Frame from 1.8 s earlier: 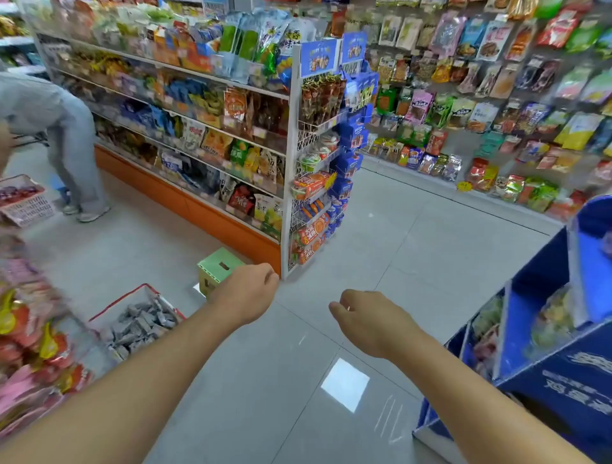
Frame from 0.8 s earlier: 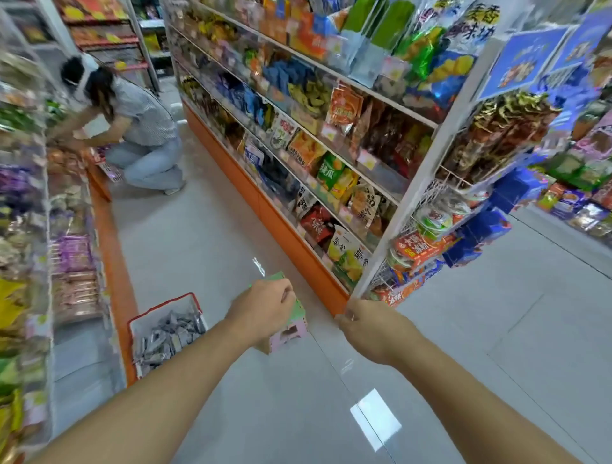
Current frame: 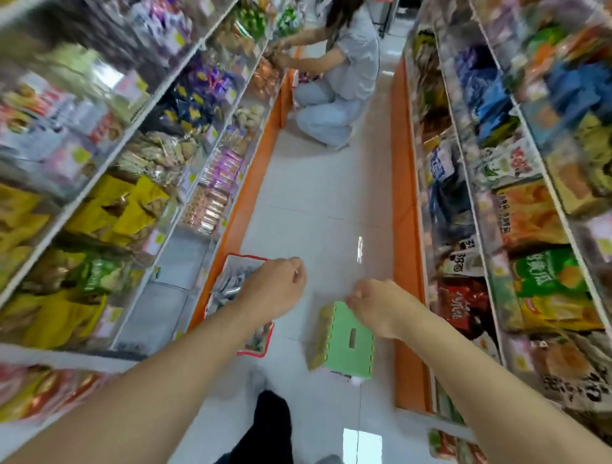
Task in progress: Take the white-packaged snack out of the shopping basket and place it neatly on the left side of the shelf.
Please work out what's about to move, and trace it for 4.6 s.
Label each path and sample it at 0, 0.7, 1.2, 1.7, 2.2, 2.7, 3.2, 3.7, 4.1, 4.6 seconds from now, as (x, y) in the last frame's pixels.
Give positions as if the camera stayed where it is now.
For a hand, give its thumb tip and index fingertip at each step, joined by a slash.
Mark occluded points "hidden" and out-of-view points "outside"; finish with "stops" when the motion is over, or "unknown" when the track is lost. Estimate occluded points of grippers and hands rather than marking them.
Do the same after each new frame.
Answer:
white-wrapped snack bar: hidden hidden hidden hidden hidden hidden hidden (219, 300) (202, 306) (142, 326)
left hand: (299, 272)/(297, 281) (196, 196)/(196, 204) (194, 269)/(200, 271) (229, 323)/(221, 325) (226, 338)/(213, 343) (248, 331)/(243, 334) (226, 349)/(210, 352) (227, 310)/(220, 301) (214, 306)/(210, 303) (173, 338)/(161, 336)
right hand: (351, 296)/(358, 311) (232, 191)/(241, 199) (225, 227)/(237, 232) (246, 285)/(245, 286) (236, 294)/(231, 284) (263, 292)/(263, 292) (236, 295)/(226, 288) (224, 298)/(218, 297) (208, 306)/(205, 300) (145, 329)/(147, 325)

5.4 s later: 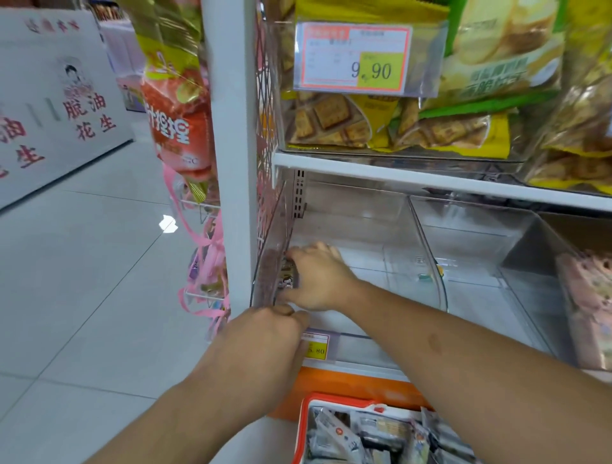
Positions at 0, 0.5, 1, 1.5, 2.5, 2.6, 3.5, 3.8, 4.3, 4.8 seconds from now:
white-wrapped snack bar: (289, 274) (297, 264) (305, 255) stops
white-wrapped snack bar: (337, 432) (337, 432) (337, 432) (337, 432) (369, 458) outside (395, 324) (331, 266) (318, 257) (318, 257)
left hand: (306, 331)/(306, 325) (302, 332)/(305, 329) (307, 325)/(308, 323) (305, 345)/(311, 324) outside/(345, 418) outside/(395, 446) (370, 330)/(359, 343) (316, 311)/(286, 353) (313, 313)/(292, 344) (341, 367)/(345, 348)
right hand: (277, 294)/(289, 262) (300, 268)/(300, 238) (299, 273)/(298, 257) (309, 271)/(314, 240) outside outside/(409, 456) (378, 375)/(404, 300) (318, 291)/(336, 251) (313, 276)/(319, 248) (366, 323)/(365, 300)

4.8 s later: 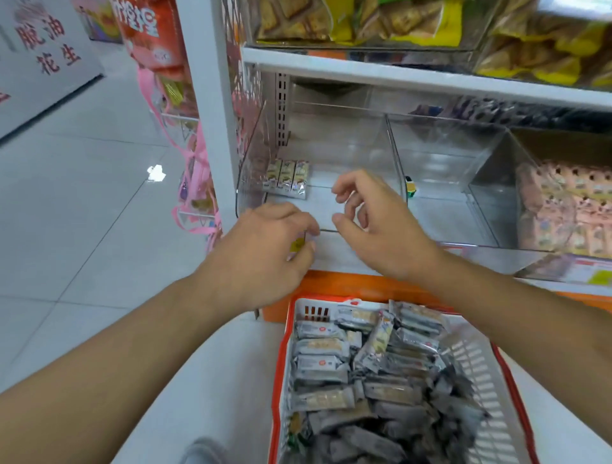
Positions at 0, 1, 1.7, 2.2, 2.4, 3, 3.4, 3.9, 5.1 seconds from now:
white-wrapped snack bar: (378, 341) (406, 304) (365, 222) (316, 180) stops
white-wrapped snack bar: hidden (373, 353) (373, 353) (373, 353) (373, 353) (373, 353) (368, 358) (383, 349) (335, 178)
left hand: (312, 244)/(317, 235) (417, 300)/(404, 299) (347, 211)/(352, 226) (305, 202)/(283, 237) (304, 208)/(284, 235) (314, 225)/(310, 232) (320, 349)/(306, 337) (323, 337)/(306, 340) (314, 206)/(294, 235)
right hand: (336, 215)/(335, 196) (408, 326)/(390, 293) (355, 251)/(361, 190) (314, 191)/(317, 170) (312, 189)/(313, 166) (347, 244)/(347, 233) (374, 371)/(365, 337) (377, 359)/(382, 347) (326, 198)/(340, 156)

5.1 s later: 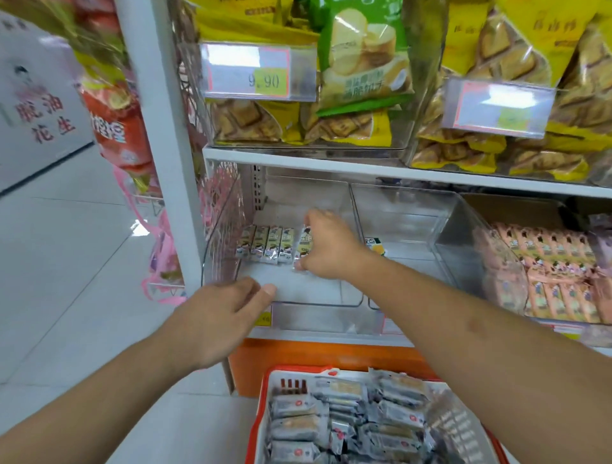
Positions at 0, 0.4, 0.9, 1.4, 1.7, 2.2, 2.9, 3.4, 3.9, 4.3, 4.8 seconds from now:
white-wrapped snack bar: hidden hidden hidden hidden (376, 446) (387, 463) (361, 378) (309, 252) (309, 246) (312, 247) (315, 248)
left hand: (274, 283)/(257, 311) (272, 284)/(256, 314) (272, 286)/(264, 307) (302, 429)/(281, 437) (294, 458)/outside (314, 428)/(298, 441) (359, 354)/(346, 365) (262, 282)/(262, 293) (267, 288)/(264, 301) (268, 290)/(266, 302) (301, 346)/(294, 348)
right hand: (293, 267)/(306, 226) (303, 246)/(300, 229) (296, 248)/(300, 229) (387, 446)/(378, 423) outside/(383, 438) (411, 453)/(390, 444) (341, 420)/(338, 328) (290, 274)/(307, 227) (298, 250)/(312, 229) (276, 238)/(310, 221) (346, 360)/(340, 357)

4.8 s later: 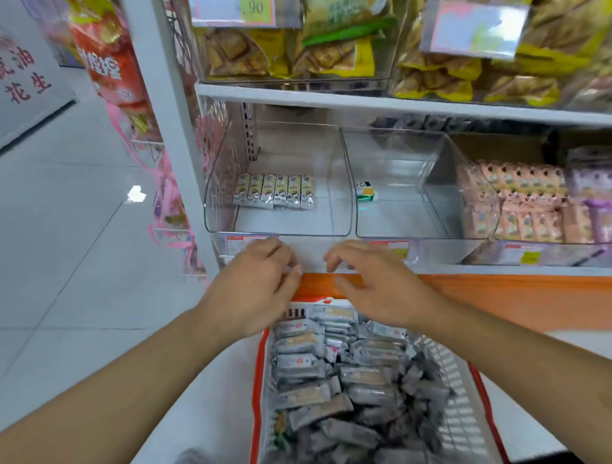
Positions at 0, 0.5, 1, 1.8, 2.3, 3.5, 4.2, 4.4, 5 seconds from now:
white-wrapped snack bar: hidden hidden (347, 333) (333, 259) (320, 188) stops
white-wrapped snack bar: hidden hidden hidden hidden hidden hidden hidden (375, 312) (374, 329)
left hand: (297, 264)/(292, 270) (298, 357)/(280, 354) (351, 322)/(342, 312) (341, 290)/(340, 224) (332, 204)/(319, 166) (318, 194)/(313, 180) (311, 289)/(309, 304) (293, 357)/(272, 339) (264, 358)/(263, 325)
right hand: (337, 277)/(331, 275) (390, 357)/(385, 327) (359, 337)/(342, 323) (335, 306)/(341, 217) (375, 254)/(377, 213) (374, 258)/(373, 219) (381, 318)/(377, 305) (391, 342)/(387, 305) (399, 364)/(380, 343)

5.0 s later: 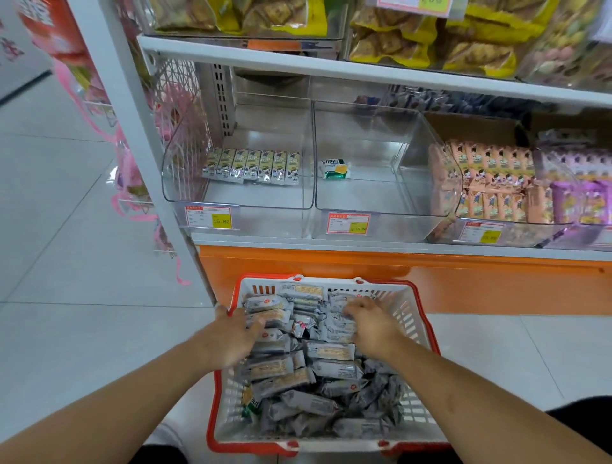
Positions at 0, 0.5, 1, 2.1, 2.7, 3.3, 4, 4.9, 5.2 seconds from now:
white-wrapped snack bar: (341, 305) (314, 294) (307, 248) (203, 179) (204, 183) stops
white-wrapped snack bar: hidden hidden hidden hidden hidden (345, 314) (307, 274) (245, 176) (227, 194)
left hand: (227, 329)/(229, 298) (306, 272)/(304, 288) (316, 262)/(302, 249) (168, 157)/(193, 180) (191, 180)/(199, 197) (259, 331)/(246, 326) (299, 255)/(308, 272) (189, 176)/(199, 184) (183, 179)/(192, 188)
right hand: (363, 338)/(346, 319) (324, 301)/(312, 286) (297, 284)/(301, 237) (194, 173)/(193, 172) (245, 183)/(235, 179) (356, 331)/(352, 297) (325, 282)/(306, 262) (221, 197)/(236, 146) (223, 208)/(226, 186)

